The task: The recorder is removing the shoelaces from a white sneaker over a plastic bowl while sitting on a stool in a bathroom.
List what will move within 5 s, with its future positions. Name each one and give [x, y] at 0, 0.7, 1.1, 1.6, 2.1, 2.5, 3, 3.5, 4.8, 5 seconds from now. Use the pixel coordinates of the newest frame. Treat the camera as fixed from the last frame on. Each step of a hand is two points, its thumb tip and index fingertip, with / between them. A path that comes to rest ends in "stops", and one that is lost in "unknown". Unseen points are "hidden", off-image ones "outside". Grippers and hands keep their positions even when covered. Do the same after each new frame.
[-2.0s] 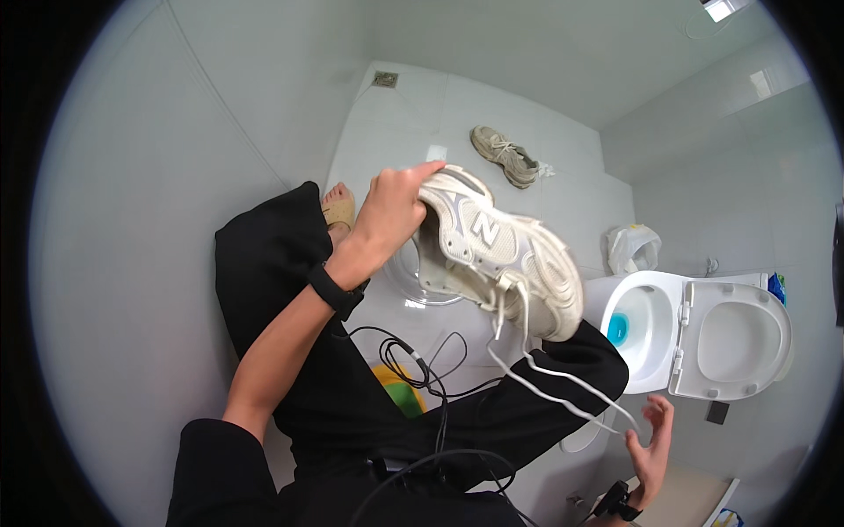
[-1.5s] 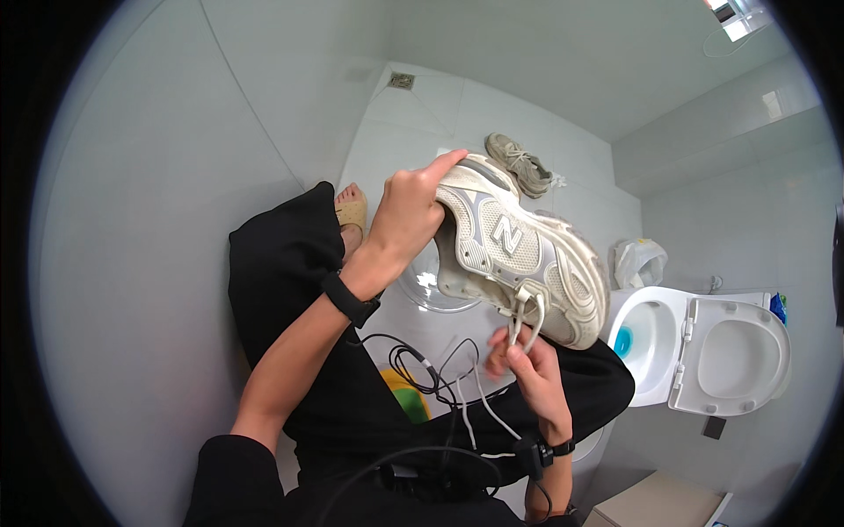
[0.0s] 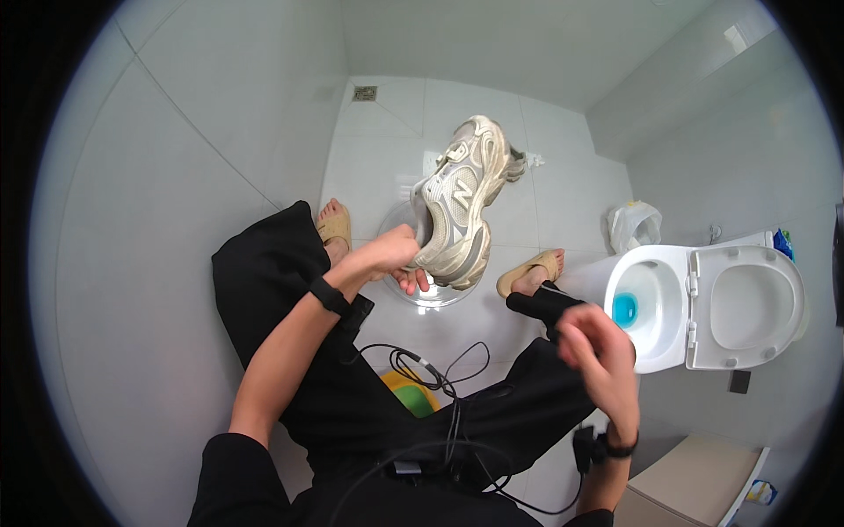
white sneaker: [459, 204] [481, 204] [524, 215] stops
white sneaker: [513, 163] [513, 163] [513, 163] [513, 163] [502, 145] [536, 117] [572, 345] [490, 298] [467, 259] [481, 273]
white shoelace: [492, 141] [492, 141] [492, 141] [492, 141] [499, 142] [531, 106] [590, 278] [524, 315] [505, 270] [519, 276]
left hand: [429, 258]/[429, 270] [432, 221]/[433, 211] [432, 263]/[434, 251] [430, 303]/[438, 273] [412, 290]/[415, 262] [417, 267]/[416, 249] [465, 335]/[502, 263] [441, 264]/[462, 224] [381, 208]/[424, 213] [411, 226]/[437, 228]
right hand: [566, 328]/[565, 331] [506, 221]/[505, 230] [536, 240]/[535, 238] [550, 199]/[552, 183] [529, 175]/[531, 172] [577, 140]/[575, 133] [651, 367]/[651, 363] [510, 388]/[519, 372] [484, 309]/[486, 281] [492, 297]/[497, 289]

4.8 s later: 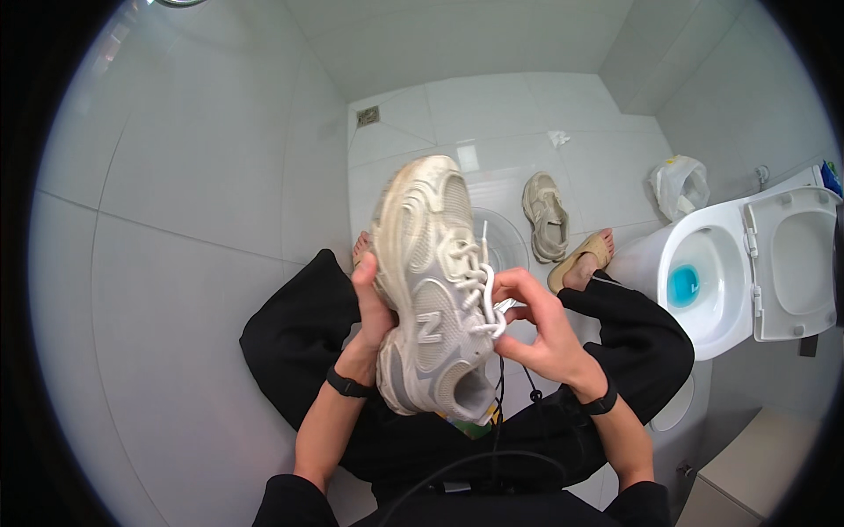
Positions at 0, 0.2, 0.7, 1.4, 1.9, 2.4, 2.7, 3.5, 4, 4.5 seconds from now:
white sneaker: [433, 287] [449, 301] [501, 257] [436, 257] [442, 263] [451, 252] [460, 262] stops
white shoelace: [483, 290] [500, 293] [511, 273] [485, 283] [449, 250] [456, 245] [465, 252] [454, 239] [464, 261] [470, 255]
left hand: [358, 247]/[421, 234] [396, 255]/[439, 246] [479, 308]/[494, 288] [437, 275]/[426, 290] [427, 270]/[412, 283] [439, 283]/[431, 278] [439, 279]/[429, 270] [452, 284]/[446, 279] [446, 288]/[452, 284] [449, 289]/[454, 286]
right hand: [482, 329]/[481, 299] [495, 313]/[501, 302] [511, 293]/[522, 287] [599, 265]/[623, 246] [600, 254]/[612, 236] [450, 296]/[452, 279] [467, 277]/[468, 282] [530, 257]/[541, 231] [472, 292]/[473, 287] [509, 270]/[514, 253]

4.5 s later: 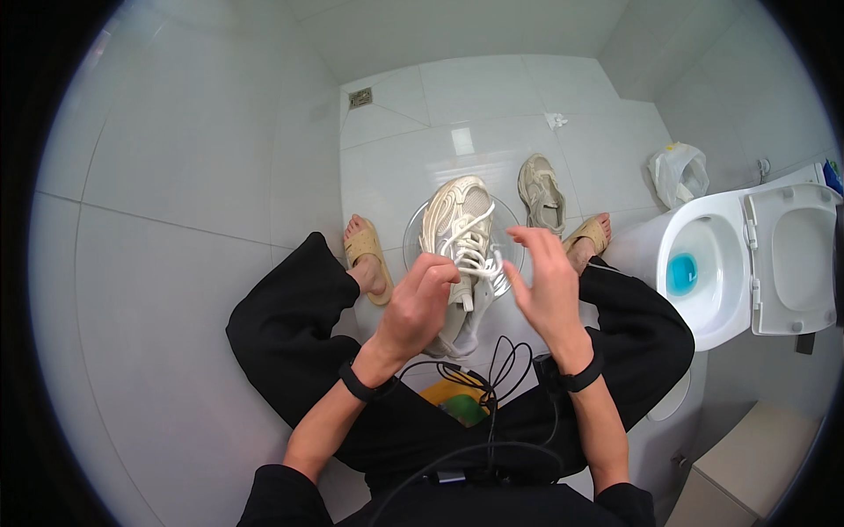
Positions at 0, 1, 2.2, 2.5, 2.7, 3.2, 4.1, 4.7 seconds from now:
white sneaker: [460, 261] [468, 270] [511, 256] [498, 267] [494, 278] [481, 285] stops
white shoelace: [475, 252] [508, 257] [498, 273] [500, 287] [515, 269] [507, 286] [517, 272] [512, 264]
left hand: [448, 279]/[454, 277] [448, 275]/[451, 267] [480, 312]/[480, 290] [475, 295]/[481, 282] [472, 285]/[480, 275] [458, 292]/[465, 286] [455, 291]/[466, 285] [451, 294]/[469, 286]
right hand: [510, 258]/[515, 241] [592, 241]/[598, 248] [502, 277]/[488, 283] [553, 274]/[514, 264] [556, 271]/[529, 238] [529, 272]/[524, 269] [603, 241]/[605, 232] [597, 242]/[598, 240]

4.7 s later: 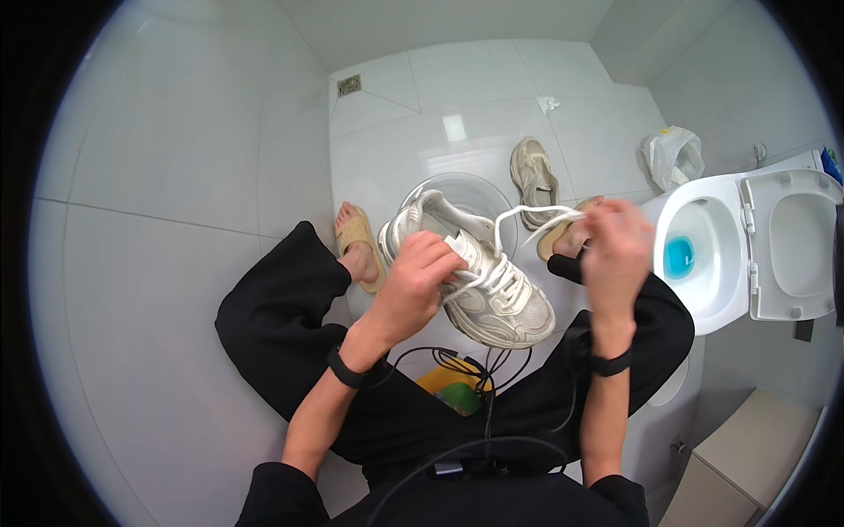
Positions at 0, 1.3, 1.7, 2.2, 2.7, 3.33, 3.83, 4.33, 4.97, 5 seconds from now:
white sneaker: [475, 273] [446, 261] [459, 272] [452, 265] [463, 267] [449, 264] [471, 260] [443, 258] [436, 251] [438, 250]
white shoelace: [504, 246] [477, 261] [483, 268] [485, 259] [498, 253] [475, 260] [525, 243] [477, 251] stops
left hand: [441, 277]/[460, 269] [431, 270]/[450, 263] [432, 274]/[451, 266] [420, 269]/[436, 262] [428, 271]/[447, 263] [428, 271]/[445, 263] [427, 263]/[441, 256] [432, 266]/[444, 260] [419, 260]/[434, 254] [419, 261]/[435, 255]
right hand: [591, 223]/[592, 220] [492, 278]/[494, 253] [486, 287]/[495, 272] [510, 272]/[518, 254] [553, 242]/[555, 240] [477, 291]/[483, 271] [621, 215]/[624, 222] [486, 272]/[485, 260] [565, 272]/[575, 267] [559, 275]/[569, 270]

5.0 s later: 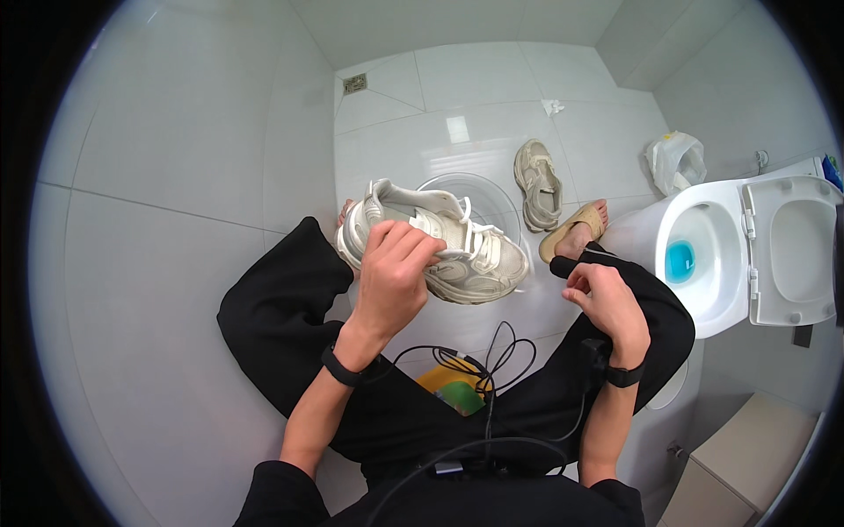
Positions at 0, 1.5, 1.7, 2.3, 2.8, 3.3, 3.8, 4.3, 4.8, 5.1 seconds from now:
white sneaker: [442, 246] [467, 297] [485, 271] [483, 251] [498, 248] [486, 266] [494, 265] [485, 272] [475, 263] [437, 278]
white shoelace: [483, 242] [484, 274] [496, 261] [496, 229] [522, 240] [510, 242] [528, 262] [509, 253] [539, 274] [473, 282]
left hand: [422, 257]/[439, 252] [454, 285]/[458, 274] [450, 282]/[451, 273] [452, 278]/[454, 275] [452, 281]/[459, 268] [453, 287]/[462, 277] [452, 287]/[457, 276] [452, 287]/[458, 277] [428, 267]/[440, 259] [408, 259]/[421, 251]
right hand: [561, 275]/[570, 270] [509, 291]/[498, 273] [517, 280]/[505, 260] [505, 275]/[514, 257] [575, 244]/[581, 239] [513, 274]/[510, 260] [608, 245]/[619, 227] [508, 276]/[510, 253] [639, 240]/[642, 236] [517, 276]/[518, 259]

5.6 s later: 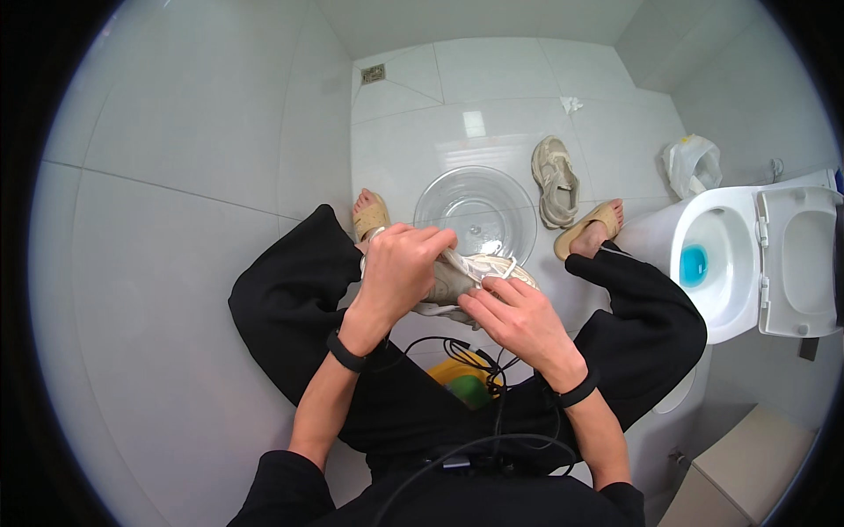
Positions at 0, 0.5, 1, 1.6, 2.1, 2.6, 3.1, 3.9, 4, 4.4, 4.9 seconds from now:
white sneaker: [455, 279] [479, 289] [493, 270] [471, 263] [461, 254] [483, 253] [459, 254] [455, 251] [451, 253] [458, 254] [458, 251]
white shoelace: [494, 277] [494, 296] [524, 275] [510, 254] [494, 246] [515, 245] [503, 248] [510, 261] [504, 263] [497, 249] [521, 264]
left hand: [432, 250]/[443, 246] [468, 268]/[470, 238] [467, 264]/[473, 243] [448, 254]/[448, 240] [459, 264]/[461, 250] [469, 259]/[468, 243] [463, 269]/[465, 257] [455, 257]/[455, 245] [455, 259]/[455, 249] [466, 266]/[466, 253] [462, 265]/[468, 262]
right hand: [480, 313]/[469, 302] [511, 293]/[514, 285] [543, 257]/[560, 251] [556, 243]/[562, 230] [485, 283]/[499, 264] [578, 234]/[581, 229] [495, 277]/[503, 267] [628, 256]/[630, 251] [584, 240]/[589, 238] [504, 273]/[510, 267] [582, 268]/[594, 264]

